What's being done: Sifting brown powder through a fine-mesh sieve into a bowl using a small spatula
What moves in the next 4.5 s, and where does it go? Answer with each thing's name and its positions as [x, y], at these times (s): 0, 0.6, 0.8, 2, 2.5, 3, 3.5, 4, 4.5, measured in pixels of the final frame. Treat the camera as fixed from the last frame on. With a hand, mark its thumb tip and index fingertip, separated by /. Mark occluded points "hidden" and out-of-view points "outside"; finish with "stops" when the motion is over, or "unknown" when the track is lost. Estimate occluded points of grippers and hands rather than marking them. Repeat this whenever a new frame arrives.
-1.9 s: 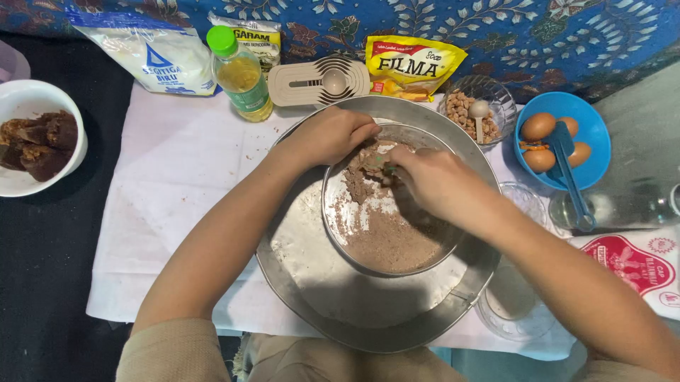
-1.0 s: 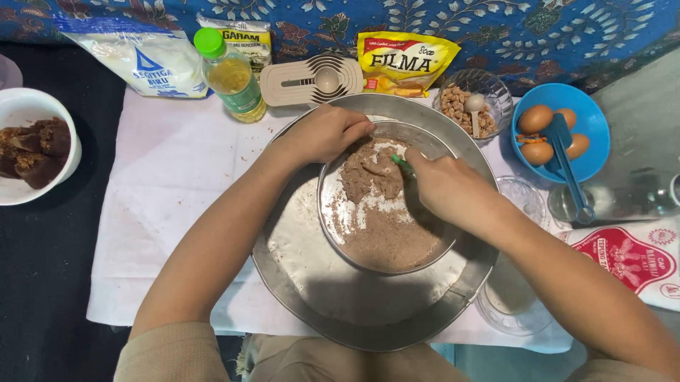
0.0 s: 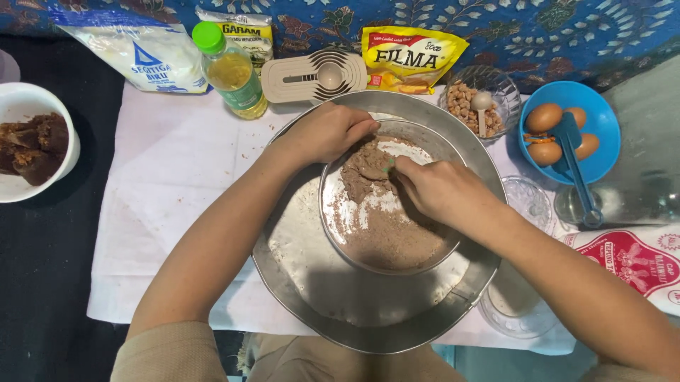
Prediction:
small green plastic spoon: [392, 169] [372, 197] [387, 179] [426, 152] [375, 179] [388, 158] [412, 169] [415, 171] [408, 166]
lump of brown dough: [368, 171] [373, 168] [374, 163] [385, 155] [375, 157] [374, 157] [380, 169] [377, 163] [370, 160]
right hand: [409, 178]/[400, 171] [379, 205]/[363, 206] [397, 185]/[379, 185] [425, 151]/[430, 155] [387, 190]/[383, 182] [398, 173]/[391, 162] [435, 177]/[434, 172] [415, 172]/[417, 168] [398, 181]/[388, 173]

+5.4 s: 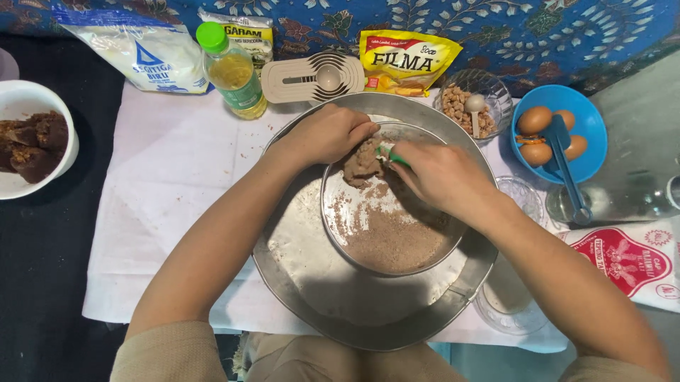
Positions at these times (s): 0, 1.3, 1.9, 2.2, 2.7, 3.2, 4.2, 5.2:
small green plastic spoon: [393, 156] [401, 170] [383, 169] [423, 165] [393, 154] [421, 154] [402, 173] [402, 178]
lump of brown dough: [363, 162] [366, 168] [370, 169] [371, 168] [369, 167] [371, 168] [367, 174] [371, 184]
right hand: [398, 161]/[395, 159] [415, 178]/[415, 168] [405, 176]/[393, 173] [439, 176]/[435, 165] [398, 166]/[398, 165] [434, 167]/[440, 163] [416, 184]/[420, 181] [426, 189]/[429, 187]

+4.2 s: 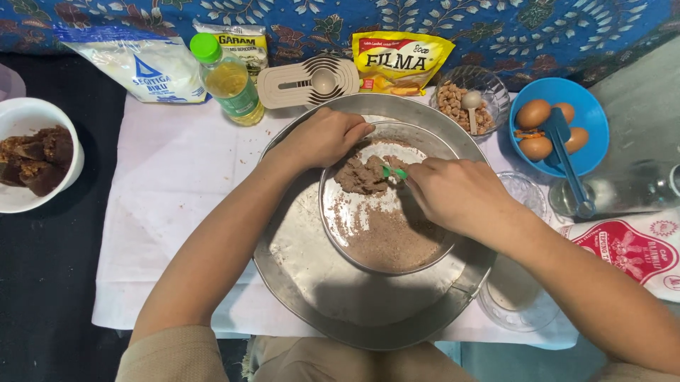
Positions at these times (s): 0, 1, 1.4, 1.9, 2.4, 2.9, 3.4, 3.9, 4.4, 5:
small green plastic spoon: [398, 173] [398, 177] [380, 183] [429, 165] [379, 169] [392, 177] [386, 185] [395, 162] [396, 170] [398, 181]
right hand: [412, 183]/[417, 180] [422, 187]/[426, 185] [390, 183]/[389, 190] [450, 180]/[460, 182] [398, 177]/[408, 183] [414, 186]/[417, 188] [407, 187]/[410, 189] [403, 167]/[416, 174] [394, 169]/[393, 166] [419, 196]/[427, 198]

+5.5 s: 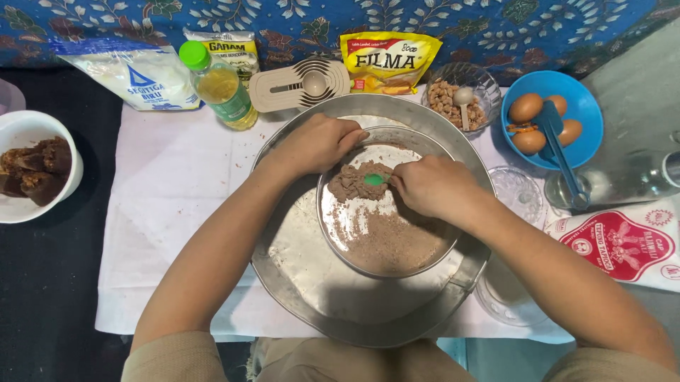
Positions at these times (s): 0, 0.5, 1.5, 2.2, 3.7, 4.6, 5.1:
small green plastic spoon: [382, 180] [356, 177] [408, 161] [378, 156] [362, 155] [359, 210] [380, 182]
lump of brown dough: [358, 183] [346, 186] [363, 178] [359, 179] [357, 181] [361, 181] [371, 167]
right hand: [397, 179]/[402, 185] [372, 180]/[369, 171] [428, 176]/[425, 166] [402, 164]/[399, 166] [376, 158]/[372, 155] [375, 222]/[361, 214] [402, 195]/[392, 187]

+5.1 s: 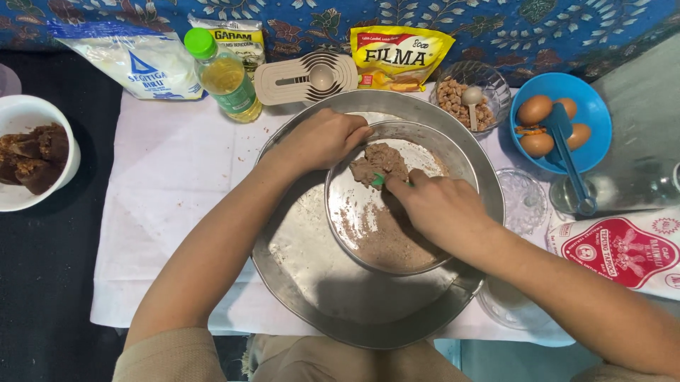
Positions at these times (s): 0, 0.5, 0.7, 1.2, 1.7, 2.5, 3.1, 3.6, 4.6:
small green plastic spoon: [387, 181] [451, 187] [421, 193] [398, 155] [390, 173] [382, 171] [372, 182] [395, 188] [370, 180]
lump of brown dough: [378, 166] [392, 167] [393, 167] [383, 157] [383, 165] [368, 174] [368, 173] [376, 175] [356, 179]
right hand: [410, 195]/[399, 187] [484, 208]/[476, 192] [440, 196]/[443, 204] [408, 161]/[415, 163] [409, 184]/[412, 181] [403, 182]/[401, 179] [393, 182]/[392, 191] [413, 190]/[418, 196] [395, 200]/[388, 188]

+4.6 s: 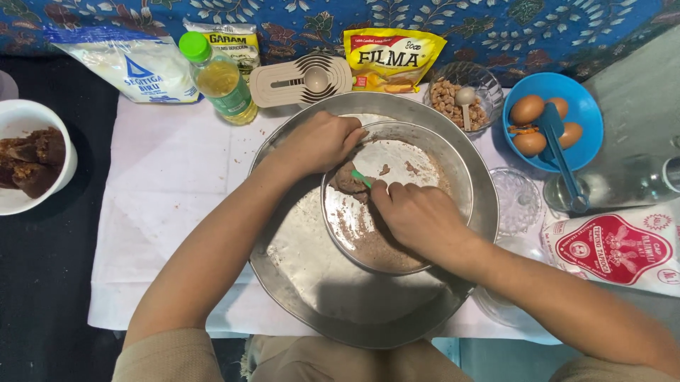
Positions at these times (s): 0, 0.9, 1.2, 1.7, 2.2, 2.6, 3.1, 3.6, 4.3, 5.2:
small green plastic spoon: [365, 180] [371, 169] [369, 183] [394, 173] [374, 193] [420, 193] [386, 185] [394, 179] [382, 169] [385, 174]
right hand: [390, 200]/[384, 188] [389, 176]/[385, 169] [387, 188]/[376, 183] [413, 179]/[410, 175] [396, 195]/[386, 194] [428, 200]/[445, 191] [401, 182]/[403, 180] [408, 179]/[406, 179] [385, 177]/[393, 171] [396, 178]/[400, 182]

